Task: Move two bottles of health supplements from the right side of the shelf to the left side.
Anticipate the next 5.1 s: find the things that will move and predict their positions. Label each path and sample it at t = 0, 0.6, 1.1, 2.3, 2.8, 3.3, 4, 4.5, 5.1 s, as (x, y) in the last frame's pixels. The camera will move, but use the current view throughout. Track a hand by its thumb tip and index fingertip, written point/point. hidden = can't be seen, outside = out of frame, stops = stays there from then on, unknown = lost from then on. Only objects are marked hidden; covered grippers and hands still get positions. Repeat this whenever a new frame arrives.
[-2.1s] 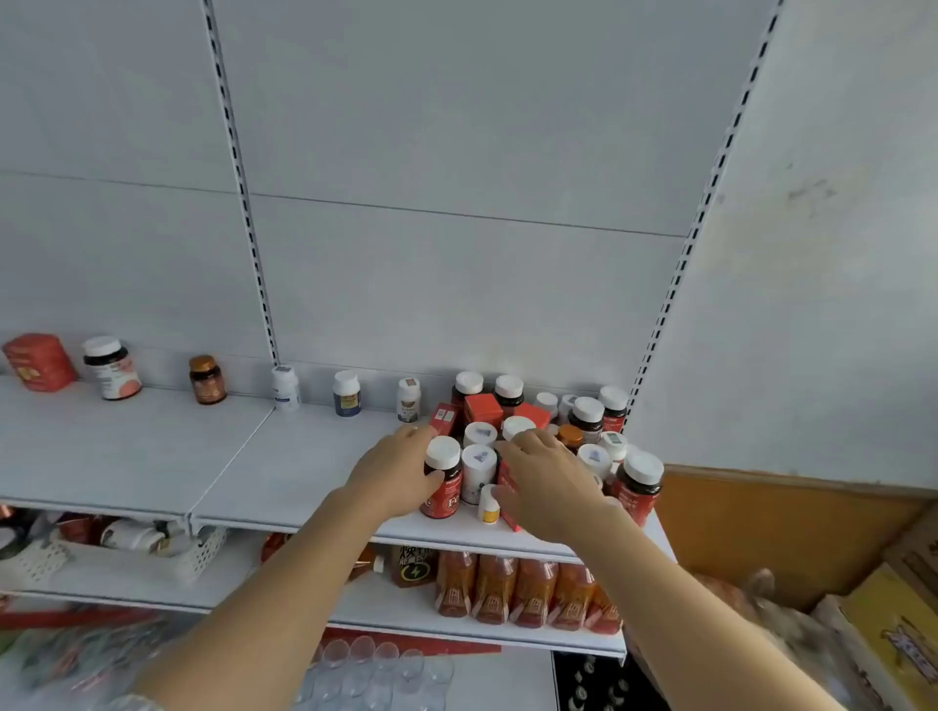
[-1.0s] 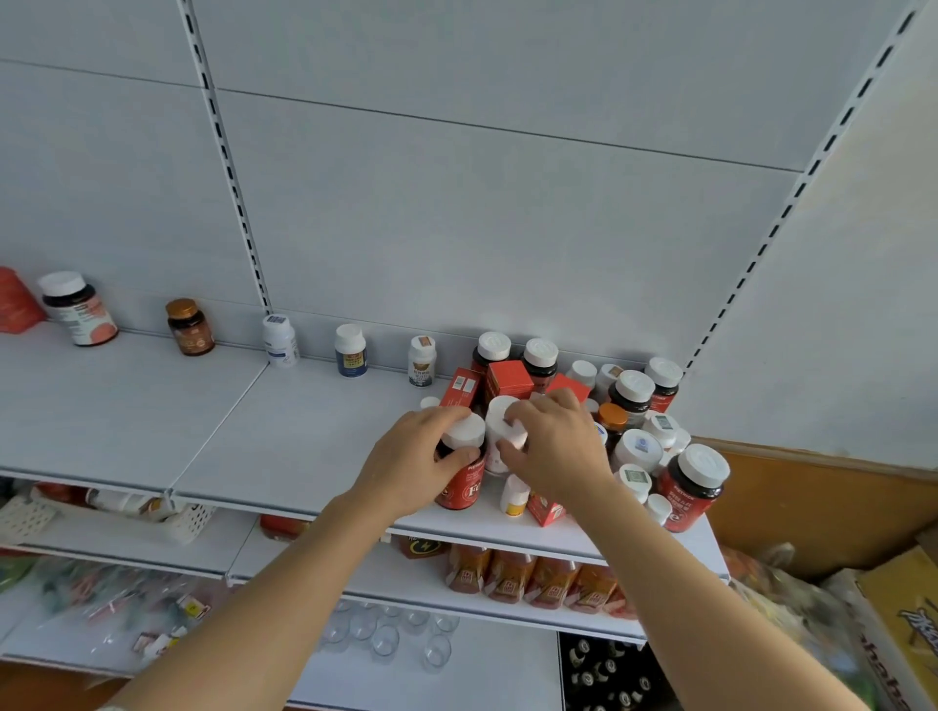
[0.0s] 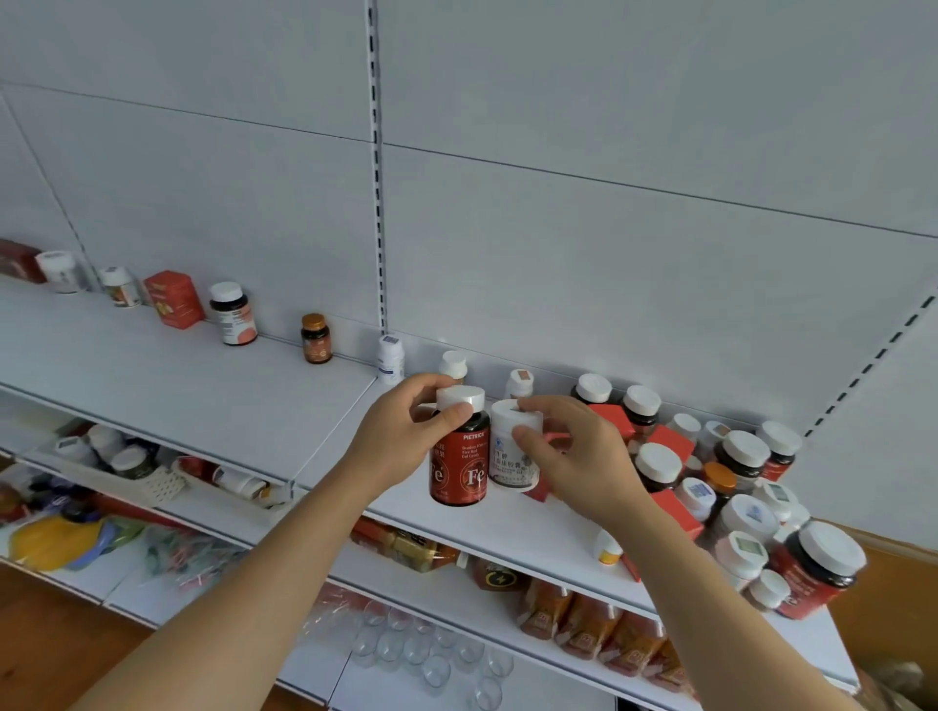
red Fe supplement bottle with white cap: (459, 449) (255, 395) (212, 338) (11, 289) outside outside outside outside outside
white supplement bottle: (513, 444) (304, 393) (256, 332) (56, 288) (11, 272) (23, 270) (77, 272) stops
left hand: (466, 404)/(454, 379) (263, 350)/(271, 335) (214, 305)/(219, 292) (20, 264)/(32, 251) outside outside outside outside outside
right hand: (523, 429)/(519, 404) (312, 379)/(312, 361) (262, 322)/(258, 306) (56, 283)/(58, 268) (15, 268)/(16, 253) (23, 268)/(35, 258) (79, 280)/(81, 269) (4, 263)/(20, 244) outside

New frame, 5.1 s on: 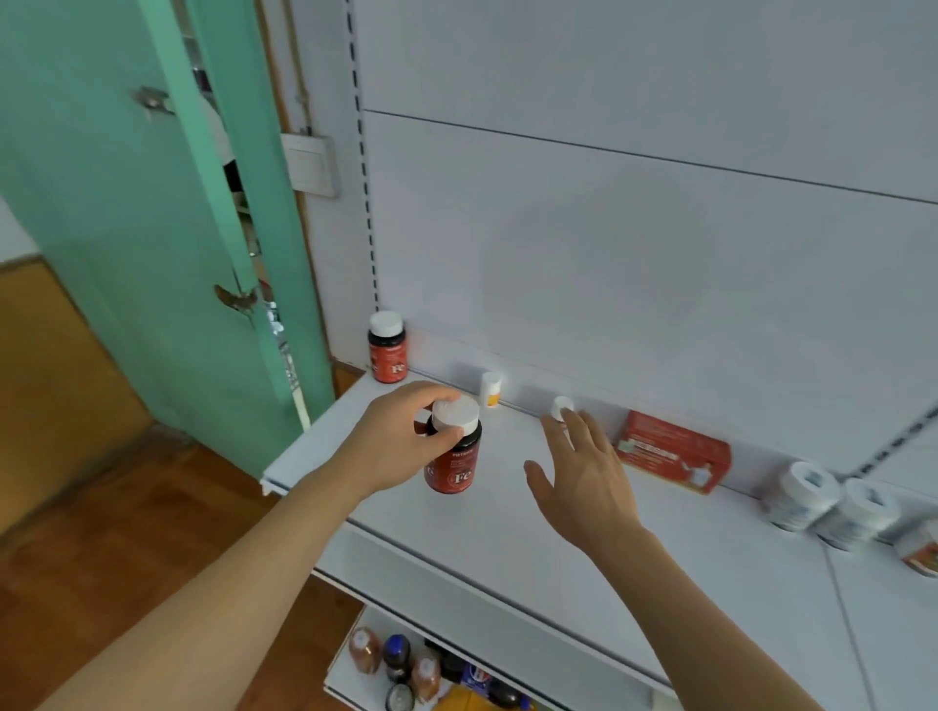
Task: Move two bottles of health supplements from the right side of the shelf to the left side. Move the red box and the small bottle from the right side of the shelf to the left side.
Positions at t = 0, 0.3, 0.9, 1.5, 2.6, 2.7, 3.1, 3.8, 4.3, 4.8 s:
red Fe supplement bottle with white cap: (453, 446) (389, 406) (357, 376) (365, 372) stops
left hand: (457, 430)/(461, 396) (390, 389)/(394, 358) (353, 362)/(367, 338) (357, 357)/(374, 336) (636, 568)/(648, 495) (742, 668)/(747, 571) outside unknown
right hand: (531, 455)/(550, 409) (460, 421)/(479, 381) (405, 403)/(434, 375) (401, 394)/(431, 368) (667, 649)/(768, 621) outside outside unknown

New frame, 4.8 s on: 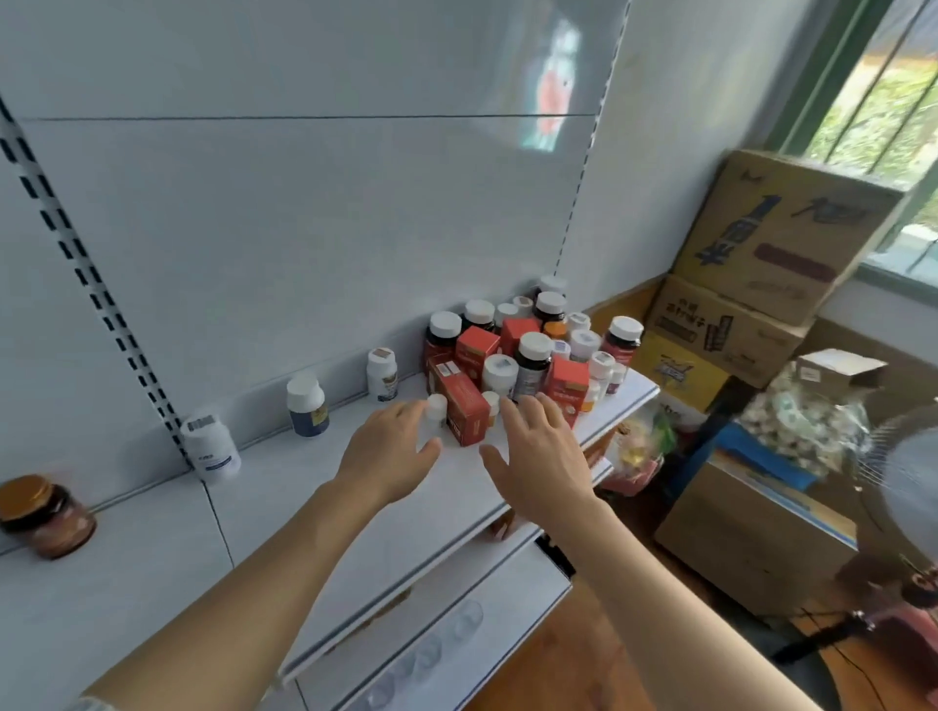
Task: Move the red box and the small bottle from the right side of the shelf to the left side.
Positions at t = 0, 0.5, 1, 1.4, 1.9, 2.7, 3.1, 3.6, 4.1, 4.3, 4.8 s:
long dark red box: (460, 402) (454, 378) (452, 383) (396, 406) (219, 559) outside outside hidden hidden hidden hidden
small white bottle with yellow label: (435, 410) (439, 402) (409, 389) (328, 435) (153, 643) outside outside hidden hidden hidden hidden
left hand: (436, 434)/(423, 399) (447, 404)/(438, 396) (415, 382)/(410, 367) (334, 425)/(328, 401) (141, 632)/(129, 569) outside outside unknown
right hand: (483, 441)/(504, 392) (455, 410)/(475, 395) (466, 374)/(472, 369) (431, 380)/(417, 370) (277, 582)/(231, 451) outside outside unknown

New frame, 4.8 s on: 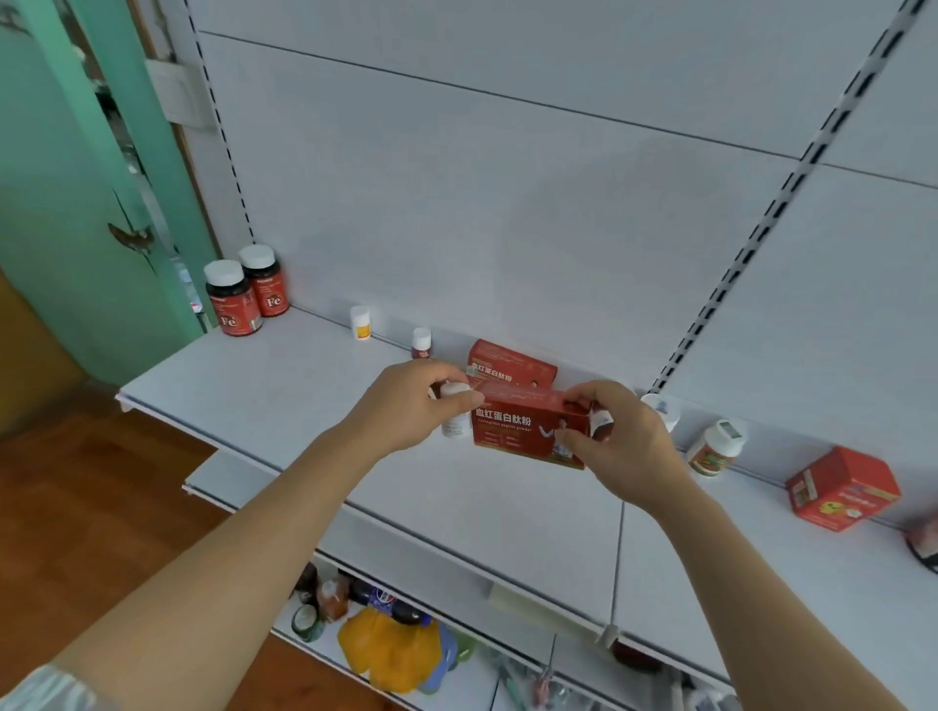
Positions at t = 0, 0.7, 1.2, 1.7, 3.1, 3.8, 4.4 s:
long dark red box: (531, 425) (495, 394) (501, 394) (510, 399) (523, 405) stops
small white bottle with yellow label: (456, 410) (428, 364) (404, 352) (395, 350) (321, 328) (345, 320) (367, 324)
left hand: (482, 391)/(471, 391) (438, 355)/(435, 356) (413, 351)/(427, 345) (406, 351)/(426, 342) (322, 328)/(346, 317) (352, 327)/(363, 323) (361, 331)/(372, 326)
right hand: (562, 434)/(564, 401) (519, 406)/(519, 379) (521, 411)/(526, 386) (530, 411)/(534, 391) (372, 366)/(389, 339) (376, 365)/(395, 339) (391, 369)/(410, 344)

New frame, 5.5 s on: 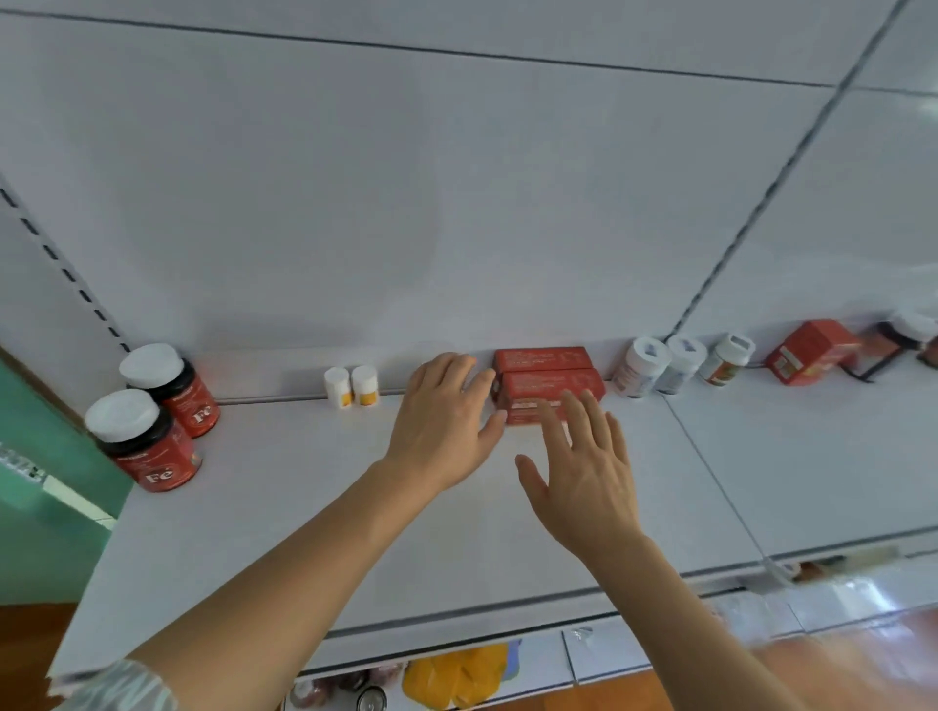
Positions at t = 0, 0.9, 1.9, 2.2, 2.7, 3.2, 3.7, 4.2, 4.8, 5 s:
left hand: (499, 408)/(482, 377) outside outside outside outside outside outside outside outside outside
right hand: (525, 455)/(551, 407) outside outside outside outside outside outside outside outside outside

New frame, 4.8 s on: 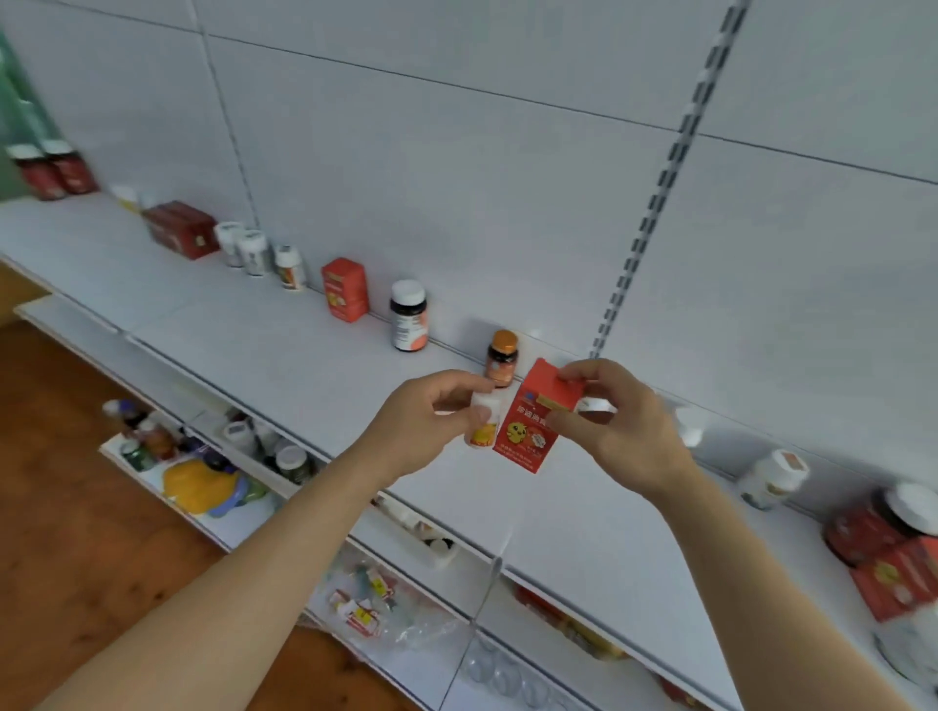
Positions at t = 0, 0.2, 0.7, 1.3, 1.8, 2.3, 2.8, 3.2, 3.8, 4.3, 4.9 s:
small red box with yellow cartoon: (536, 416) (452, 386) (336, 328) (375, 303) (390, 315) (394, 314) (385, 307) (395, 299) (395, 299) hidden hidden
small white bottle with yellow label: (482, 419) (395, 392) (265, 334) (294, 299) (313, 288) (307, 289) (306, 286) (262, 278) (146, 261) (46, 234) (91, 205)
left hand: (486, 411)/(494, 388) (393, 381)/(396, 360) (250, 325)/(253, 303) (282, 285)/(289, 270) (299, 272)/(307, 260) (291, 273)/(301, 263) (289, 268)/(296, 257) (243, 261)/(252, 250) (123, 246)/(129, 232) (24, 220)/(27, 207) (72, 193)/(81, 187)
right hand: (552, 414)/(560, 377) (459, 380)/(458, 345) (320, 327)/(325, 292) (360, 298)/(367, 273) (376, 312)/(380, 285) (377, 301)/(377, 287) (351, 295)/(363, 277) (288, 271)/(303, 258) (185, 274)/(202, 250) (75, 245)/(94, 226) (97, 210)/(115, 196)

